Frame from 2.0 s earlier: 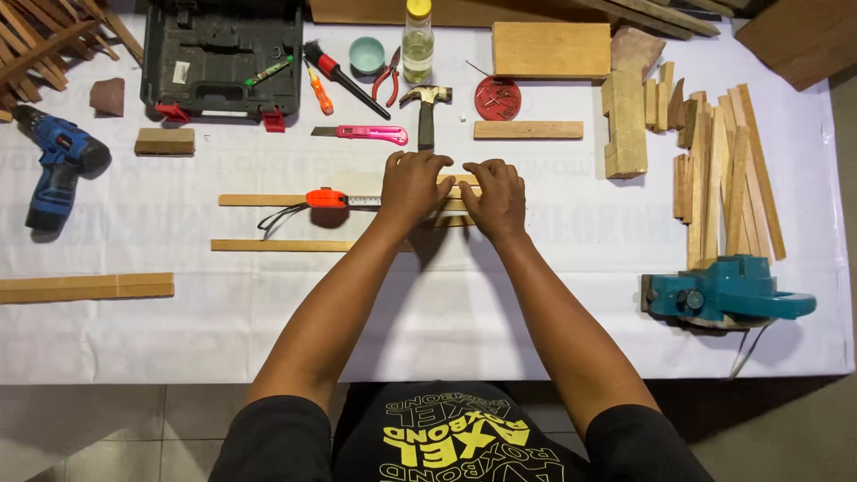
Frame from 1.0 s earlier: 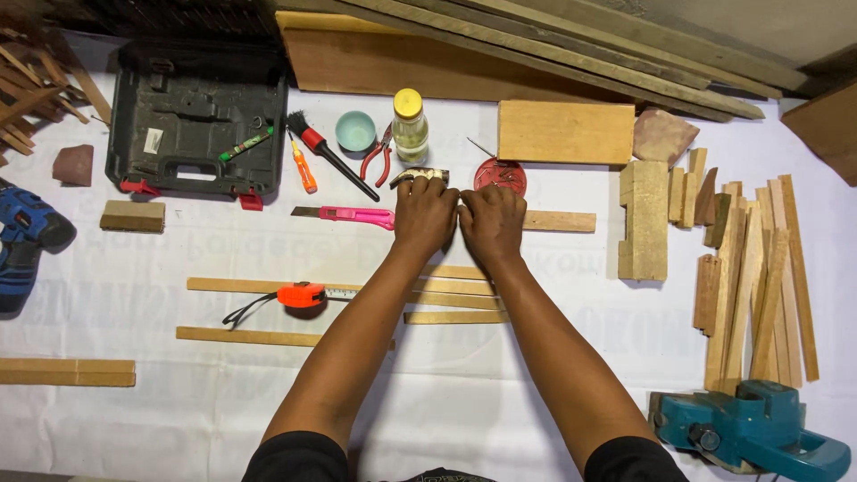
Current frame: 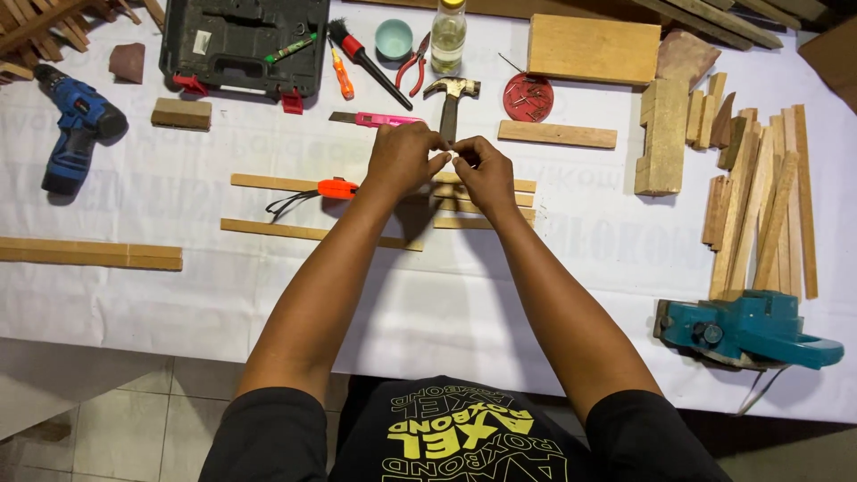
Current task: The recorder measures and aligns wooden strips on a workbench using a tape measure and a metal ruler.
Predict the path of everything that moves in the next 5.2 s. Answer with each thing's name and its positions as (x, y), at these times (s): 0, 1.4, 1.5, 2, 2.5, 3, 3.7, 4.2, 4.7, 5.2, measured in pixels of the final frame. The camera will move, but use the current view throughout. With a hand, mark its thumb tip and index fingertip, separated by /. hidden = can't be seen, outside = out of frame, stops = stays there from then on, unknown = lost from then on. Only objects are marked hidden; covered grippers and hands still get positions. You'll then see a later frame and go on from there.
orange tape measure: (337, 189) (368, 189) (370, 189) (368, 193) (368, 195) (369, 195) (354, 206) (301, 204) (290, 192) (297, 191)
small white chalk piece: (453, 154) (416, 185) (408, 186) (393, 186) (387, 189) (395, 176) hidden hidden (314, 221) hidden
left hand: (446, 159)/(442, 151) (371, 191)/(381, 186) (372, 190)/(380, 188) (373, 190)/(380, 189) (376, 192)/(382, 191) (376, 191)/(382, 189) (360, 203)/(373, 198) (313, 209)/(325, 197) (305, 189)/(318, 187) (309, 188)/(321, 186)
right hand: (455, 159)/(456, 150) (423, 186)/(427, 181) (415, 187)/(420, 181) (398, 189)/(405, 182) (393, 189)/(400, 184) (401, 176)/(409, 174) (407, 201)/(414, 197) (346, 226)/(352, 220) (330, 218)/(336, 212) (334, 218)/(340, 212)

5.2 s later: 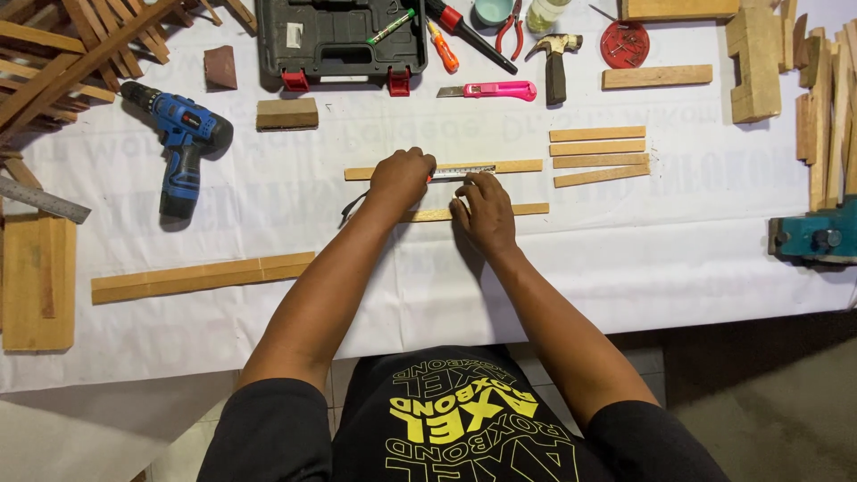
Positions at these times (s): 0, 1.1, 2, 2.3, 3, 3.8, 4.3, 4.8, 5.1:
orange tape measure: (427, 177) (422, 179) (425, 178) (396, 187) (355, 183) stops
small white chalk piece: hidden hidden (453, 175) (431, 199) (392, 204) (391, 202) hidden hidden hidden
left hand: (416, 177)/(425, 174) (416, 175)/(425, 172) (415, 181)/(426, 177) (387, 200)/(400, 184) (355, 190)/(368, 183) (355, 184)/(367, 181) stops
right hand: (454, 200)/(461, 193) (446, 170)/(445, 165) (453, 175)/(458, 167) (432, 199)/(436, 191) (391, 207)/(396, 197) (387, 203)/(393, 193) (386, 173)/(388, 171) stops

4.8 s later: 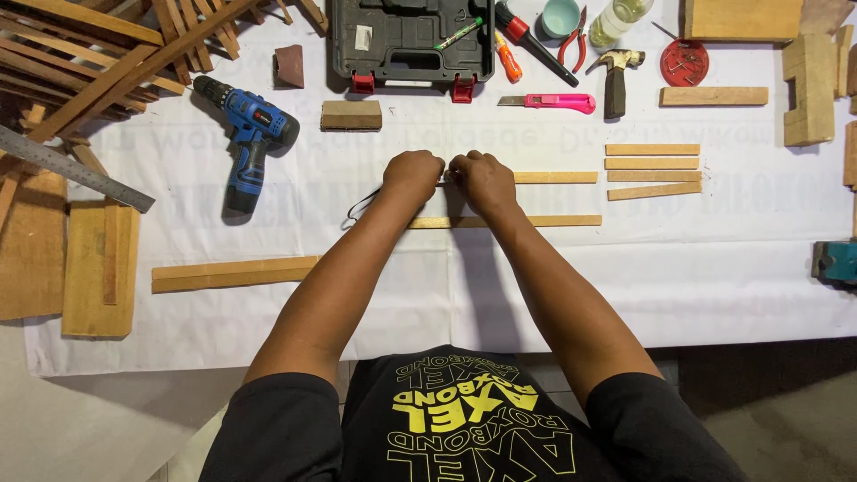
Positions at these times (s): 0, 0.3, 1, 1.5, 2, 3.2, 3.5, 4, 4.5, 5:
orange tape measure: (435, 181) (435, 182) (432, 194) (424, 209) (423, 209) (424, 209) (424, 209) (424, 209) (407, 218) (430, 214)
small white chalk piece: hidden hidden hidden hidden hidden (523, 220) (548, 224) (559, 227) (485, 219) (519, 232)
long thin wooden strip: (502, 221) (502, 221) (502, 221) (502, 221) (502, 221) (516, 230) (505, 231) (508, 234) (517, 230) (517, 230)
left hand: (423, 178)/(433, 177) (422, 180)/(434, 178) (424, 195)/(433, 189) (413, 205)/(423, 203) (418, 217)/(426, 195) (509, 223)/(512, 203) (540, 235)/(539, 219) (540, 232)/(542, 214) (471, 221)/(468, 195) (426, 220)/(433, 201)
right hand: (453, 174)/(456, 170) (458, 170)/(456, 166) (470, 199)/(472, 193) (451, 214)/(460, 209) (447, 214)/(455, 207) (521, 223)/(527, 215) (549, 228)/(556, 220) (556, 228)/(561, 222) (481, 220)/(488, 214) (441, 227)/(449, 218)

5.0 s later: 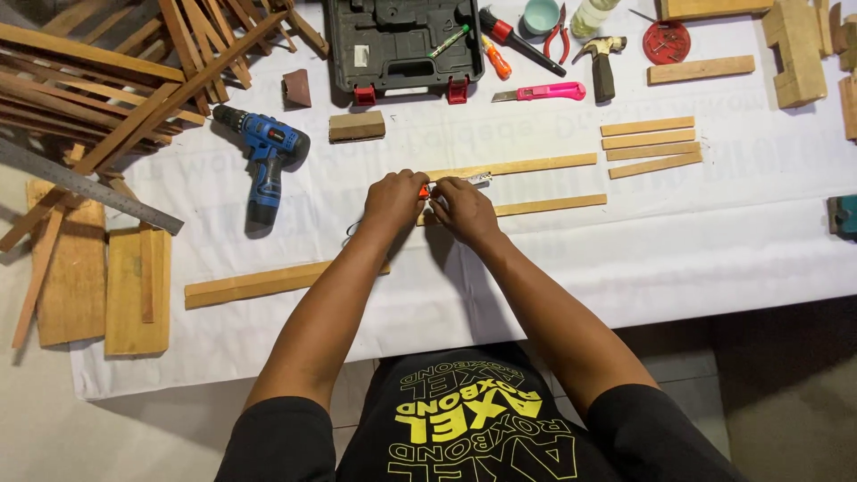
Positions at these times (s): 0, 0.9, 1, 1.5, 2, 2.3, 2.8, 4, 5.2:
orange tape measure: (420, 193) (544, 197) (549, 198) (549, 201) (552, 201) (550, 200) (551, 199) (551, 200) (497, 203)
small white chalk piece: (507, 200) (568, 218) (575, 218) (572, 222) (570, 223) (570, 218) (573, 192) hidden (516, 215)
left hand: (419, 201)/(423, 183) (542, 211)/(545, 186) (544, 210)/(547, 194) (541, 212)/(553, 196) (542, 209)/(558, 195) (534, 211)/(551, 196) (535, 205)/(546, 201) (534, 200)/(540, 198) (489, 216)/(498, 199)
right hand: (431, 202)/(438, 193) (566, 221)/(573, 213) (571, 222)/(580, 213) (568, 225)/(576, 219) (567, 226)/(575, 219) (567, 221)/(575, 215) (572, 192)/(577, 190) (563, 185)/(567, 180) (514, 219)/(520, 210)

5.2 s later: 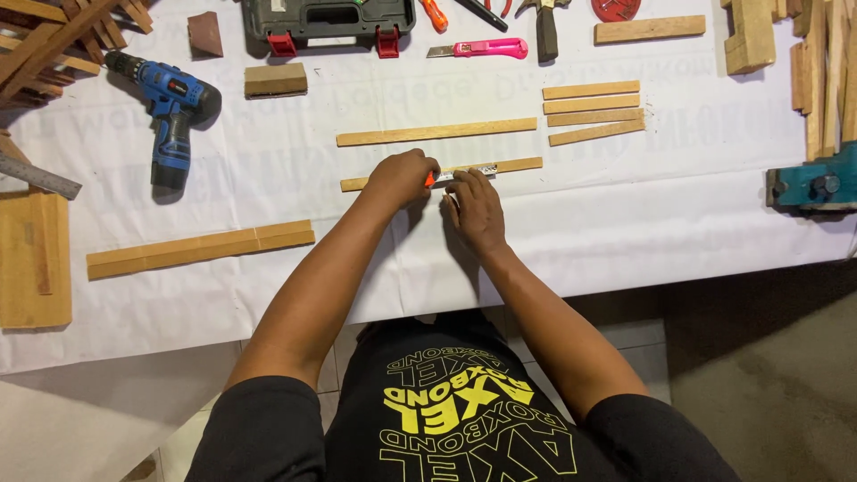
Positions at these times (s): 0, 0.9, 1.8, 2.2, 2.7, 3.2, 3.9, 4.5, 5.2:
orange tape measure: (428, 179) (430, 179) (433, 175) (423, 173) (368, 180) (364, 178) (362, 177) (363, 176) (339, 177)
small white chalk piece: (447, 193) (446, 187) (448, 174) (449, 168) (393, 208) hidden hidden hidden (367, 181)
left hand: (424, 194)/(433, 176) (419, 177)/(425, 175) (417, 175)/(424, 173) (417, 185)/(426, 173) (365, 194)/(375, 177) (356, 192)/(368, 177) (350, 187)/(364, 177) (352, 189)/(364, 177) (336, 192)/(348, 173)
right hand: (446, 197)/(451, 187) (443, 189)/(449, 180) (446, 162)/(447, 160) (448, 170)/(454, 165) (392, 208)/(395, 200) (376, 201)/(382, 192) (380, 172)/(383, 167) (380, 169)/(382, 167) (364, 182)/(365, 175)

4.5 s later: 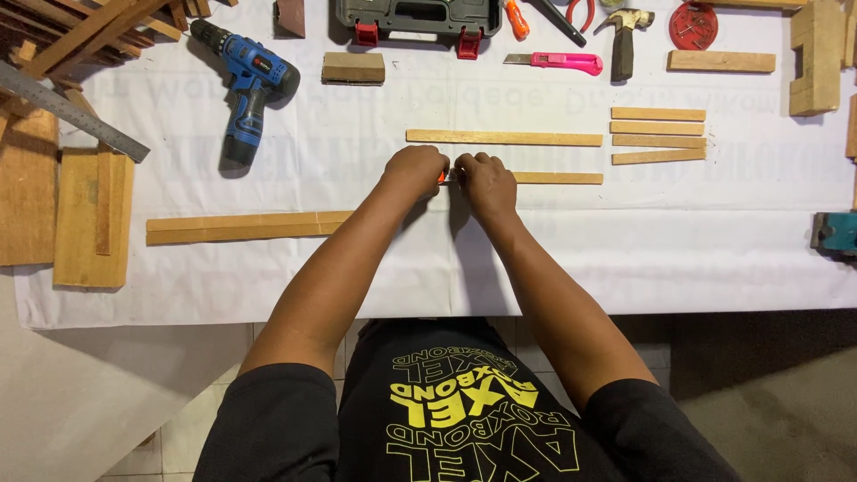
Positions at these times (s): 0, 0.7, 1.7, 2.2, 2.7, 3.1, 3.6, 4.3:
orange tape measure: (439, 177) (420, 175) (331, 165) (314, 165) stops
small white chalk piece: hidden (457, 184) hidden hidden hidden (583, 196) (587, 189) (589, 182)
long thin wooden strip: (503, 138) (503, 138) (503, 138) (503, 138) (503, 138) (503, 138) (503, 138) (509, 157)
left hand: (427, 188)/(439, 177) (415, 189)/(427, 172) (329, 175)/(338, 155) (389, 178)/(397, 155) (502, 202)/(500, 184) (539, 189)/(537, 186) (540, 177)/(540, 177) (541, 171)/(549, 156)
right hand: (460, 172)/(462, 170) (452, 184)/(457, 178) (357, 185)/(358, 178) (399, 187)/(402, 176) (534, 198)/(543, 189) (579, 200)/(587, 194) (584, 191)/(590, 182) (585, 183)/(592, 175)

